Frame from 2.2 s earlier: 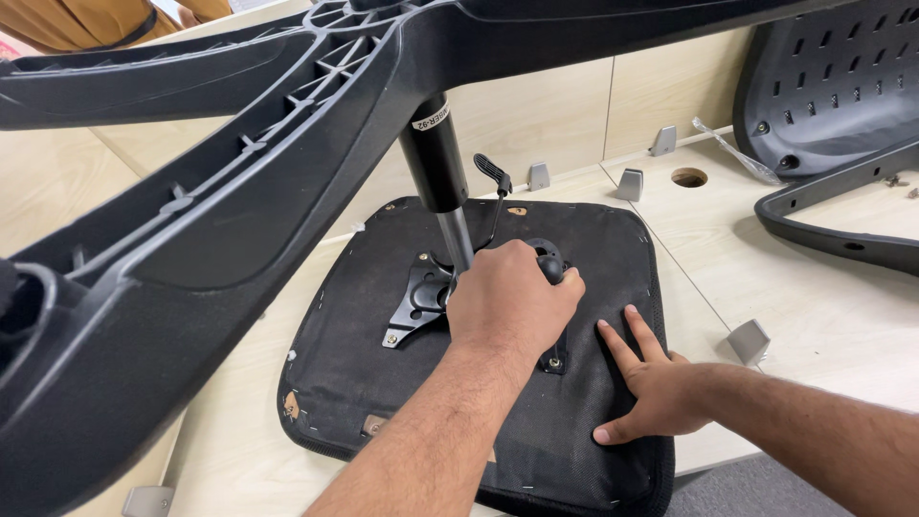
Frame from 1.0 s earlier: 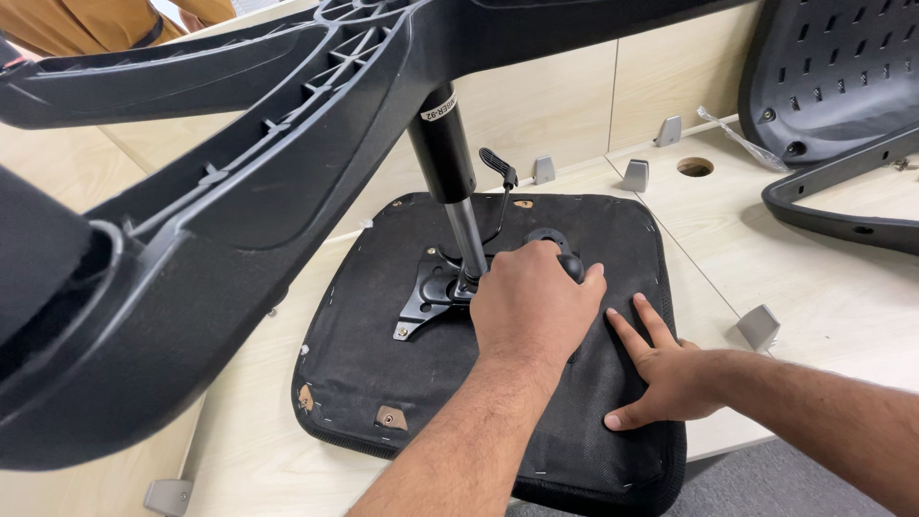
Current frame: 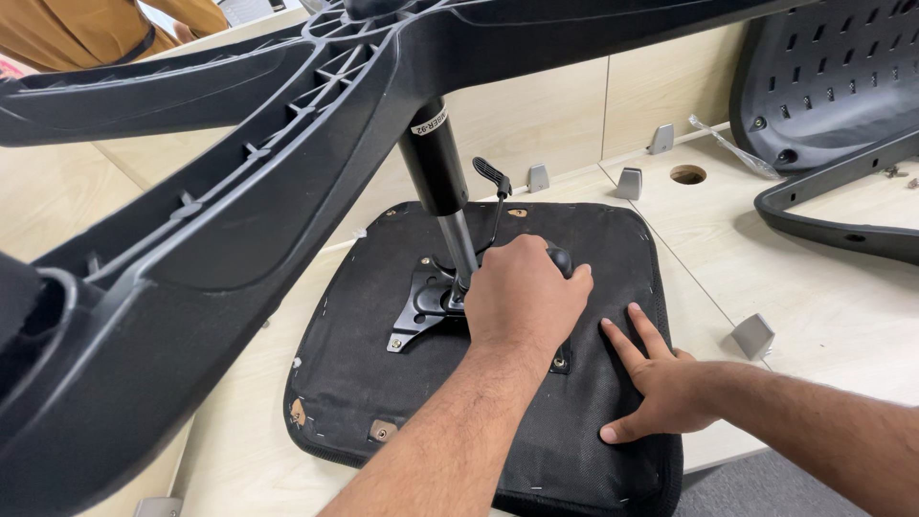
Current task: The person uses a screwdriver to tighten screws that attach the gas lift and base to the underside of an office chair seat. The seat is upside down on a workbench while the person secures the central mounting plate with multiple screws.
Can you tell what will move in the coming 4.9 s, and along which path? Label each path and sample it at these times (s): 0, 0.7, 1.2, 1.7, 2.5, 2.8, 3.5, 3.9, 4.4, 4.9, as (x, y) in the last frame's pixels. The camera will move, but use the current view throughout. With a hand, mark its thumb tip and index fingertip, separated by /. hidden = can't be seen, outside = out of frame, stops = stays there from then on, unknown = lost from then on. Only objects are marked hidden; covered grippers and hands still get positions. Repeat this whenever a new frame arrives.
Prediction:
left hand: (584, 270)/(550, 278) (583, 290)/(565, 292) (604, 284)/(564, 308) (590, 293)/(570, 306) (594, 289)/(567, 300) (592, 276)/(567, 299) (582, 292)/(568, 305) (579, 296)/(572, 296) (584, 284)/(562, 299) (583, 285)/(561, 305)

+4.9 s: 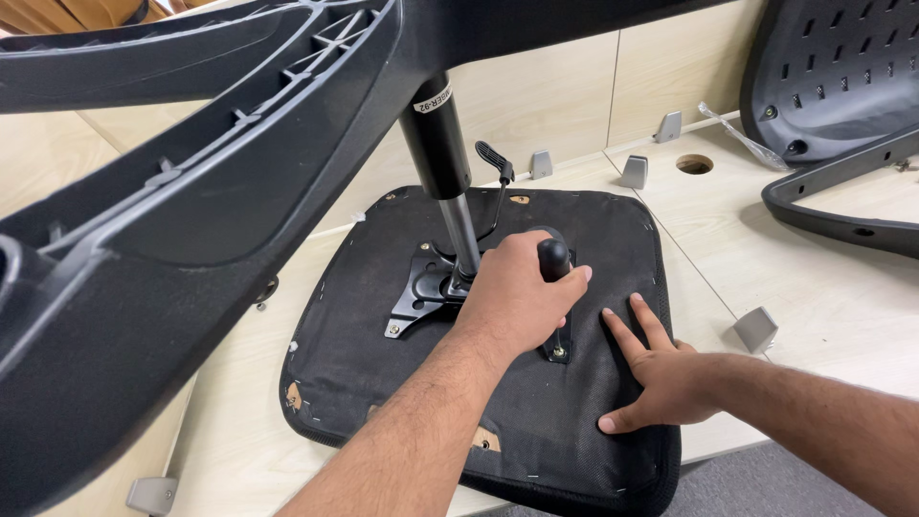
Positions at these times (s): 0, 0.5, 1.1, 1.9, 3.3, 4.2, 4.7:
black-handled screwdriver: (554, 263) (555, 265) (568, 276) (538, 263) (556, 259) (550, 248) (551, 251)
left hand: (587, 272)/(564, 292) (587, 274)/(561, 292) (596, 286)/(572, 300) (562, 271)/(553, 283) (583, 270)/(552, 280) (566, 281)/(550, 259) (569, 275)/(546, 268)

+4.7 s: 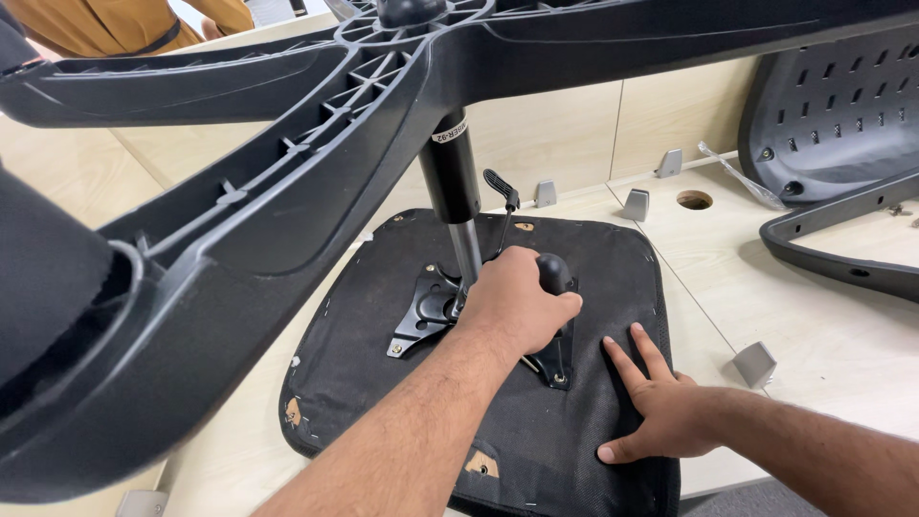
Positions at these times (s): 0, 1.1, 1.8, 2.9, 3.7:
left hand: (572, 302)/(549, 293) (568, 326)/(561, 313) (585, 275)/(546, 299) (605, 291)/(559, 310) (591, 302)/(559, 325)

